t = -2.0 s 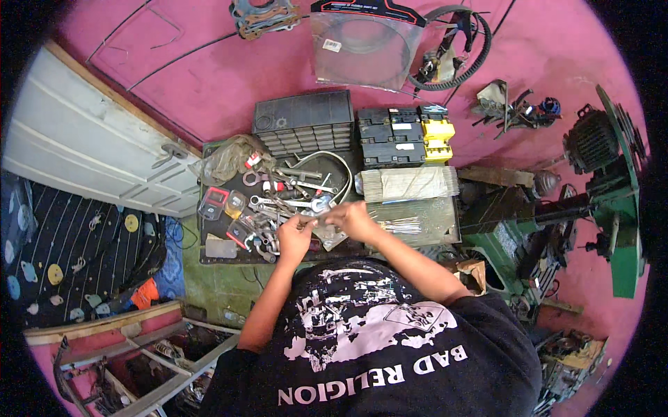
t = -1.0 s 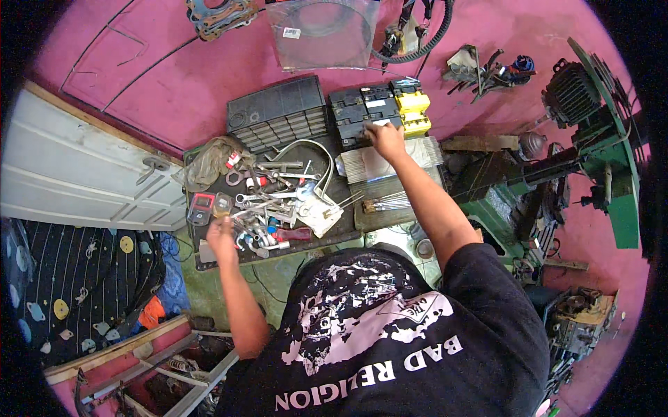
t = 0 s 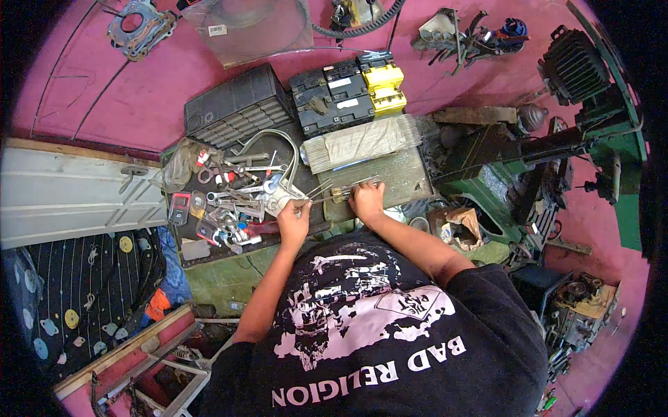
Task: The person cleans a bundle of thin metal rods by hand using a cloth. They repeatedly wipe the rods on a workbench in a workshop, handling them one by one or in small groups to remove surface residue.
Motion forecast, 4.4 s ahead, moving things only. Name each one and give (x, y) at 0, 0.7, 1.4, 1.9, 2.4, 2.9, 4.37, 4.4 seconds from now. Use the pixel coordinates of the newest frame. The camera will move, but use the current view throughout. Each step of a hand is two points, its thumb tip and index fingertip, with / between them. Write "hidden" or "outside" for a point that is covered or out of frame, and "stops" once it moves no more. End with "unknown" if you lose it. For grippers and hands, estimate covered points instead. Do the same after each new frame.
small brown cloth: (318, 104) (318, 104) (318, 104) (323, 106) (285, 210) (279, 224) (329, 88) (329, 88)
thin metal rod: hidden hidden (307, 198) (301, 199) (276, 209) (291, 219) (276, 207) (282, 206)
left hand: (308, 203)/(305, 203) (324, 200)/(321, 199) (301, 212)/(295, 209) (275, 227)/(271, 224) (275, 216)/(272, 215) (284, 222)/(281, 221) (253, 215)/(254, 215) (259, 215)/(259, 215)
right hand: (352, 197)/(356, 192) (349, 197)/(352, 192) (323, 196)/(325, 194) (331, 114)/(316, 102) (285, 201)/(283, 197) (289, 226)/(290, 224) (356, 117)/(357, 110) (358, 129)/(361, 124)

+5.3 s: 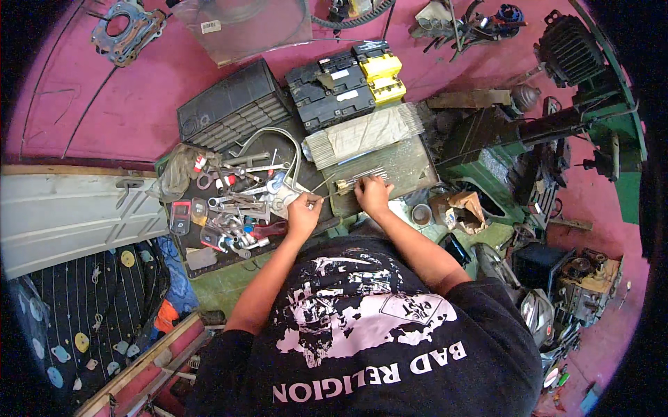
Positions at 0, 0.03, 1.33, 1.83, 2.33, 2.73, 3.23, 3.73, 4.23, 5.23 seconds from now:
small brown cloth: (325, 79) (325, 79) (325, 79) (327, 81) (292, 214) (295, 220) (293, 219) (316, 122) (332, 105) (332, 105)
thin metal rod: (324, 181) (324, 181) (318, 200) (289, 206) (284, 208) (287, 207) (280, 203) (228, 207) (301, 206) (341, 192)
left hand: (322, 199)/(318, 199) (322, 199)/(318, 198) (305, 214)/(302, 208) (275, 222)/(271, 219) (283, 213)/(280, 213) (288, 210)/(286, 211) (263, 211)/(261, 209) (208, 229)/(208, 227) (283, 217)/(281, 216) (326, 199)/(323, 197)
right hand: (358, 187)/(362, 186) (358, 187)/(362, 186) (332, 191)/(330, 190) (333, 85)/(325, 81) (291, 204)/(286, 199) (297, 213)/(288, 205) (299, 211)/(299, 207) (321, 125)/(325, 121) (366, 163)/(372, 161) (359, 189)/(363, 188)

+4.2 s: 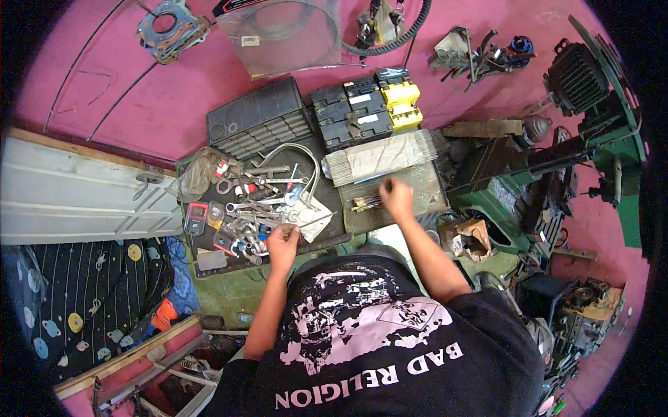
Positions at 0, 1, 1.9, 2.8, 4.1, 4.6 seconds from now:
thin metal rod: (315, 220) (356, 210) hidden hidden hidden hidden
left hand: (297, 228)/(296, 228) (340, 215)/(337, 214) (358, 213)/(345, 197) (369, 216)/(362, 196) (364, 213)/(358, 198) (362, 216)/(357, 200)
right hand: (380, 184)/(386, 183) (372, 209)/(376, 208) (368, 208)/(366, 190) (371, 218)/(369, 190) (373, 207)/(368, 190) (365, 217)/(369, 193)

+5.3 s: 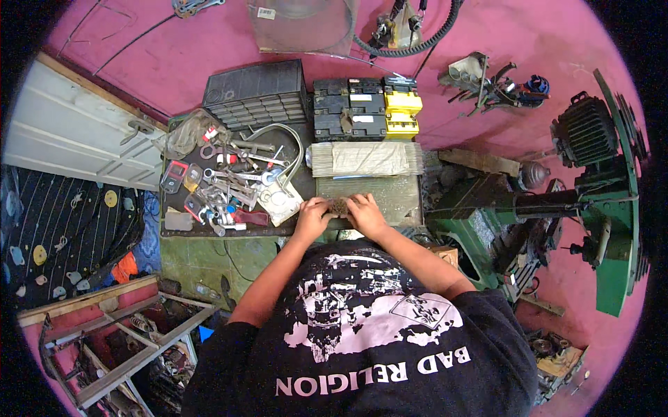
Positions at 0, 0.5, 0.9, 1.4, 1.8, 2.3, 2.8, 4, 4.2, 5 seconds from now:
bundle of thin metal rods: (337, 206) (328, 205) (303, 197) (273, 204) (245, 149) (273, 72) (270, 71) (268, 74) (266, 73) (272, 70)
left hand: (334, 216)/(331, 204) (330, 216)/(326, 198) (304, 220)/(293, 194) (269, 225)/(269, 215) (249, 170)/(248, 154) (261, 84)/(256, 66) (265, 86)/(255, 65) unknown
right hand: (346, 215)/(343, 196) (328, 218)/(328, 201) (296, 203)/(295, 203) (281, 217)/(297, 188) (278, 151)/(275, 140) (303, 81)/(306, 65) (290, 78)/(295, 58) (270, 84)/(282, 60) (265, 85)/(277, 61) (347, 209)/(357, 194)

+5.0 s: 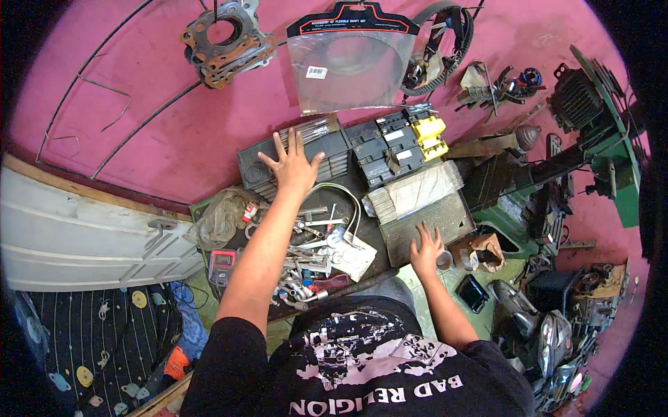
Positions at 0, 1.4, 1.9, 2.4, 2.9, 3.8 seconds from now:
small bottle with red cap: (249, 212) (249, 212) (251, 211) (270, 256) (290, 285) (316, 266)
left hand: (321, 155)/(296, 131) (296, 295)/(292, 290) (258, 220)/(246, 214) (278, 262)/(270, 254) (291, 275)/(292, 266) (314, 261)/(320, 256)
right hand: (412, 241)/(417, 225) (364, 240)/(354, 239) (332, 276)/(329, 272) (326, 268)/(319, 259) (301, 289)/(293, 268) (324, 270)/(326, 253)

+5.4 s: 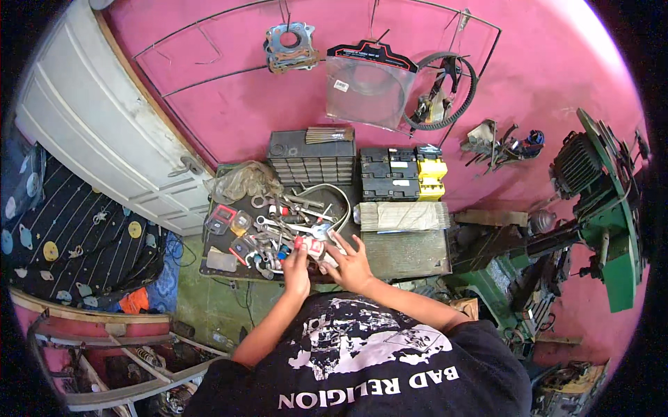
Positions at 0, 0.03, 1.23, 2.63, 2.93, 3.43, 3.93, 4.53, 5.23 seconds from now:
small bottle with red cap: (309, 246) (310, 246) (267, 234) (279, 132) stops
small bottle with white cap: (280, 211) (280, 211) (280, 211) (280, 211) (280, 211) (275, 213) (273, 215) (272, 214) (277, 234)
left hand: (301, 245)/(308, 242) (302, 245)/(309, 242) (265, 232)/(270, 228) (276, 136)/(278, 125) (266, 147)/(265, 135) (273, 221)/(276, 209) (272, 223)/(274, 218) (267, 223)/(270, 209) (270, 241)/(281, 239)
right hand: (325, 264)/(325, 245) (325, 263)/(326, 245) (339, 266)/(336, 250) (287, 139)/(287, 128) (287, 139)/(285, 125) (284, 220)/(282, 212) (278, 220)/(279, 214) (279, 219)/(280, 209) (339, 252)/(333, 243)

